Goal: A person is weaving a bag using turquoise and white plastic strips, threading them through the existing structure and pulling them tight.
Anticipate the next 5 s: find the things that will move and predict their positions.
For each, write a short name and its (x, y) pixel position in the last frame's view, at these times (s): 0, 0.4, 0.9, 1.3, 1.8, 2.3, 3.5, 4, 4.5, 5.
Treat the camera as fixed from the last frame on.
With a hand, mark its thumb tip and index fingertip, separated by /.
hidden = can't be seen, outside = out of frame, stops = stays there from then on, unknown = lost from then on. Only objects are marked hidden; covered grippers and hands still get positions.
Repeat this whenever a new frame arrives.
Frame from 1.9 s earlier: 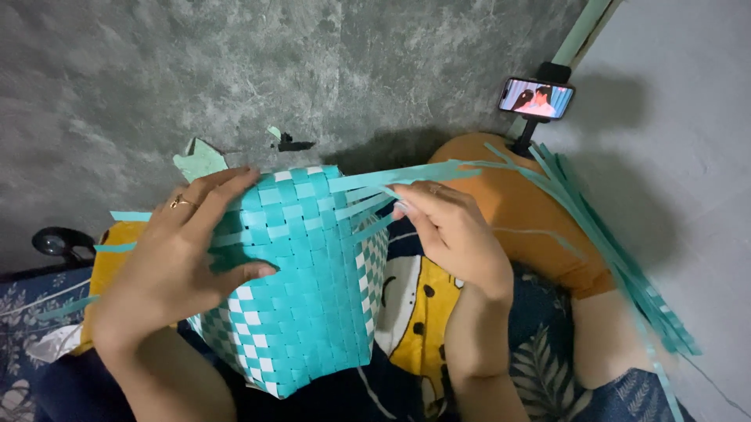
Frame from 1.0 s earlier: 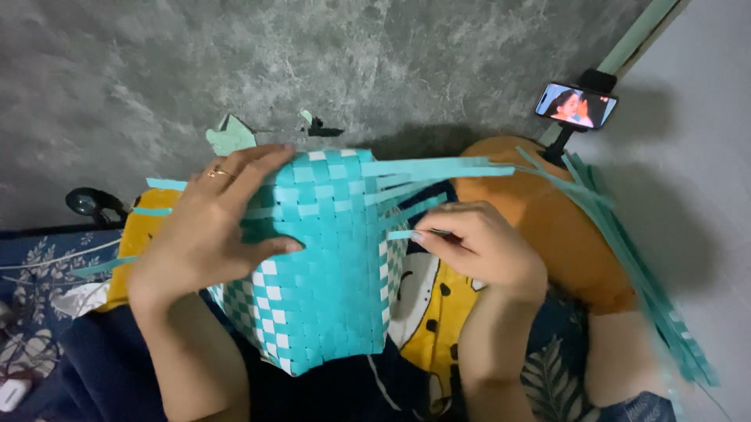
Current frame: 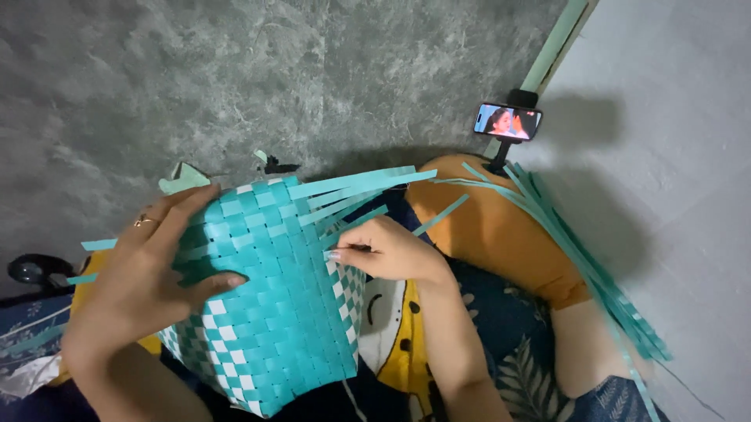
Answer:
turquoise and white woven bag: (264, 293) (262, 289) (264, 287) (255, 290) (249, 287) (247, 286) (261, 289) (263, 291) stops
turquoise plastic weaving strip: (343, 253) (339, 248) (337, 252) (331, 251) (325, 241) (322, 238) (342, 245) (344, 249) (329, 256) (312, 280)
left hand: (238, 284)/(219, 188) (237, 280)/(214, 185) (238, 280)/(215, 186) (239, 275)/(211, 185) (230, 274)/(197, 183) (230, 270)/(198, 180) (243, 280)/(222, 188) (252, 279)/(230, 186) (257, 274)/(236, 184) (269, 276)/(247, 187)
right hand: (330, 256)/(353, 269) (328, 255)/(358, 267) (326, 257)/(333, 270) (323, 253)/(350, 266) (317, 244)/(330, 264) (319, 242)/(339, 257) (338, 248)/(356, 259) (343, 249)/(353, 261) (330, 255)/(348, 261) (304, 293)/(308, 279)

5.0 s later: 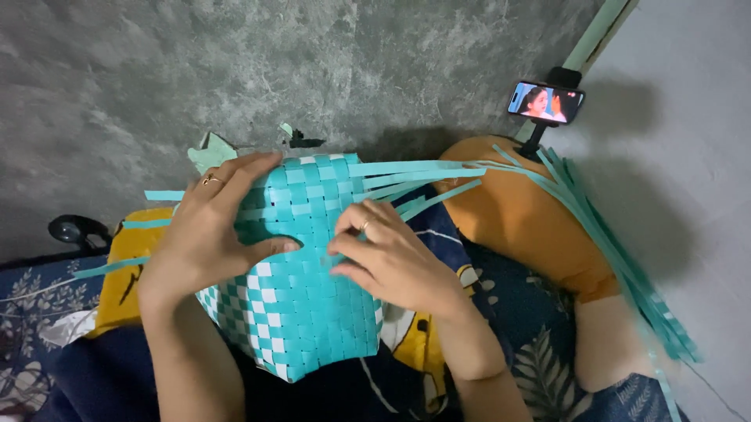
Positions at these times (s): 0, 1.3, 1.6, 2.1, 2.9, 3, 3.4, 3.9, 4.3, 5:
turquoise and white woven bag: (296, 265) (291, 268) (292, 270) (286, 265) (317, 266) (315, 266) (312, 265) (321, 263) (324, 260) (309, 245)
turquoise plastic weaving strip: (340, 254) (346, 241) (339, 251) (328, 243) (355, 251) (350, 245) (342, 250) (344, 254) (332, 237) (316, 265)
left hand: (298, 249)/(280, 157) (292, 242)/(268, 158) (298, 242)/(275, 163) (289, 238)/(257, 152) (317, 244)/(300, 161) (316, 243)/(296, 158) (308, 243)/(281, 158) (325, 243)/(296, 158) (336, 223)/(302, 156) (325, 193)/(281, 152)
right hand: (332, 267)/(336, 254) (342, 244)/(359, 246) (333, 254)/(349, 257) (326, 243)/(346, 242) (355, 250)/(373, 252) (347, 247)/(367, 249) (348, 247)/(362, 249) (359, 249)/(372, 235) (333, 263)/(342, 248) (316, 270)/(313, 271)

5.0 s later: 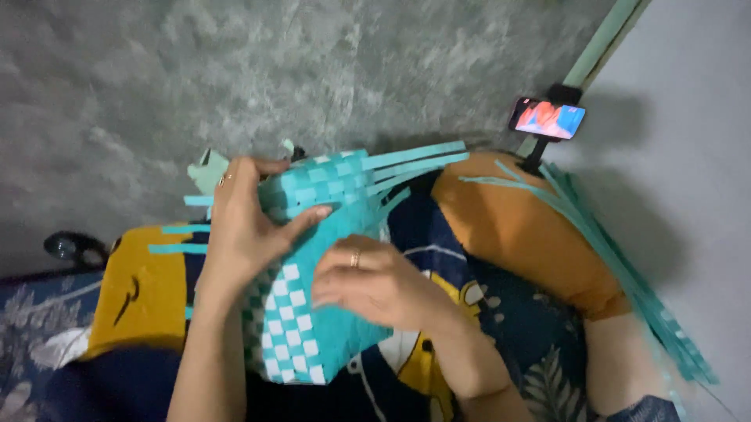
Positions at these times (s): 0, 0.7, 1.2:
turquoise and white woven bag: (311, 265) (292, 281) (286, 281)
turquoise plastic weaving strip: (319, 287) (350, 261) (341, 254)
left hand: (328, 212)/(284, 172) (298, 296)/(281, 180) (278, 291)/(273, 181)
right hand: (318, 292)/(316, 294) (356, 262)/(374, 274) (343, 257)/(366, 274)

